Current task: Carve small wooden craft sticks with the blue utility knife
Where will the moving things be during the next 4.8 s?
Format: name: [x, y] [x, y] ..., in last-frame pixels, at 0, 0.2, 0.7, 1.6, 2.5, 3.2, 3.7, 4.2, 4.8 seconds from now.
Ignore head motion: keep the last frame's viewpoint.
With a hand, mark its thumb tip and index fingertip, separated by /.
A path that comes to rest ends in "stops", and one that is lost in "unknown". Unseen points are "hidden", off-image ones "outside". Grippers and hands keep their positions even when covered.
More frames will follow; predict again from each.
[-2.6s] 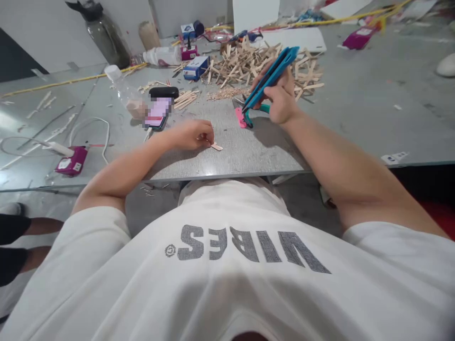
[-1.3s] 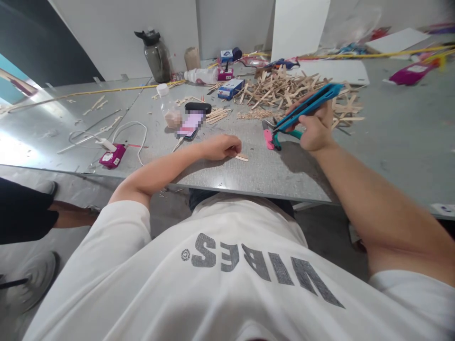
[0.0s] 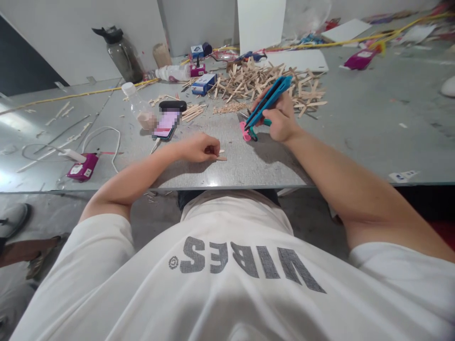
blue utility knife: [269, 100] [271, 100] [277, 97] [285, 145] [278, 162] [275, 166] [275, 168] [274, 169] [275, 173]
small wooden craft stick: [220, 152] [220, 151] [216, 150] [237, 179] stops
left hand: [214, 159]/[213, 159] [216, 160]/[216, 161] [217, 154]/[220, 156] [228, 184]/[234, 177] [221, 183]/[231, 177] [221, 183]/[230, 178] [221, 183]/[229, 180] [219, 184]/[226, 174] [221, 184]/[229, 178]
right hand: [256, 113]/[262, 99] [258, 110]/[264, 98] [274, 99]/[270, 90] [295, 136]/[280, 140] [278, 149]/[271, 169] [276, 156]/[266, 172] [273, 159]/[264, 176] [272, 158]/[263, 175] [275, 160]/[262, 179]

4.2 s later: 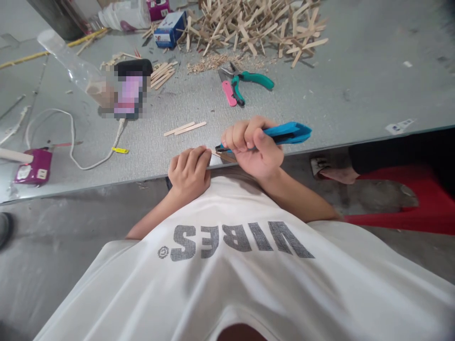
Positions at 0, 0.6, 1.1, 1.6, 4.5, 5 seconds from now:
blue utility knife: [264, 138] [266, 143] [266, 143] [268, 144] hidden [274, 154]
right hand: [262, 123]/[252, 147] [267, 126]/[250, 152] [273, 139]/[248, 153] [266, 144]/[242, 153] unknown

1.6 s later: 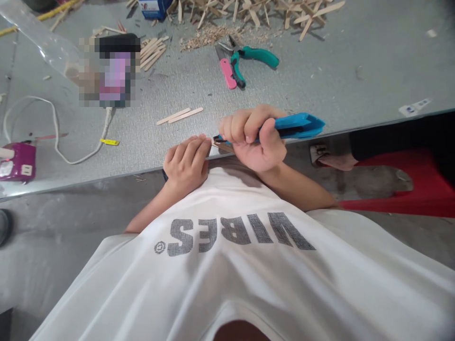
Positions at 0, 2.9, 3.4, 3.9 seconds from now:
blue utility knife: [271, 131] hidden [278, 142] [279, 145]

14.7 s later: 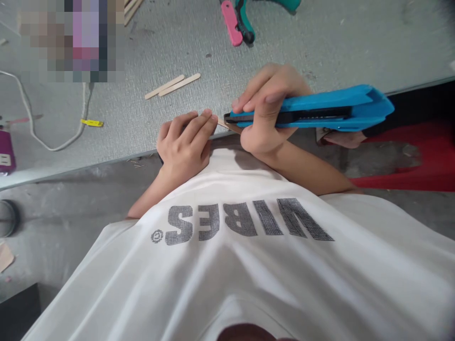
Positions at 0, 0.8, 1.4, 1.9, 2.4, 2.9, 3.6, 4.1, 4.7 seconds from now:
blue utility knife: hidden hidden hidden [312, 129] [332, 94] [335, 55] [330, 57] [326, 67] [331, 79]
small wooden craft stick: [226, 125] [227, 126] [227, 125] [228, 124] [227, 124] [225, 120] [223, 116] stops
left hand: [212, 137]/[214, 117] [212, 137]/[216, 118] [210, 137]/[215, 118] [215, 139]/[213, 115] [239, 147]/[213, 117] [237, 138]/[222, 117] [224, 138]/[220, 127] [222, 139]/[219, 127] [218, 137]/[220, 129]

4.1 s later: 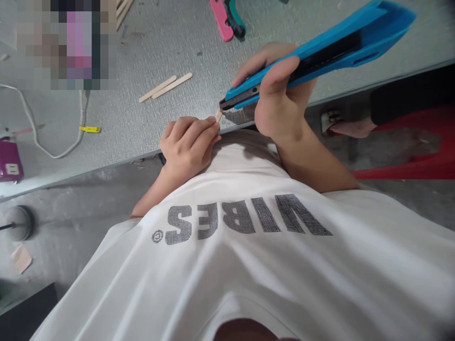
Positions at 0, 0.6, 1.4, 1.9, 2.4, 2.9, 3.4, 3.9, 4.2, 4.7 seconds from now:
blue utility knife: [315, 59] [321, 72] [301, 71] [311, 63] [316, 65] [302, 94] [298, 111] [293, 95] [292, 92] [293, 113]
right hand: [280, 54]/[229, 93] [306, 59]/[232, 80] [246, 70]/[231, 101] [251, 55]/[244, 104] [254, 56]/[247, 102] [227, 86]/[238, 108] [236, 100]/[251, 118] [219, 116]/[238, 107] [222, 115]/[229, 110] [232, 116]/[229, 118]

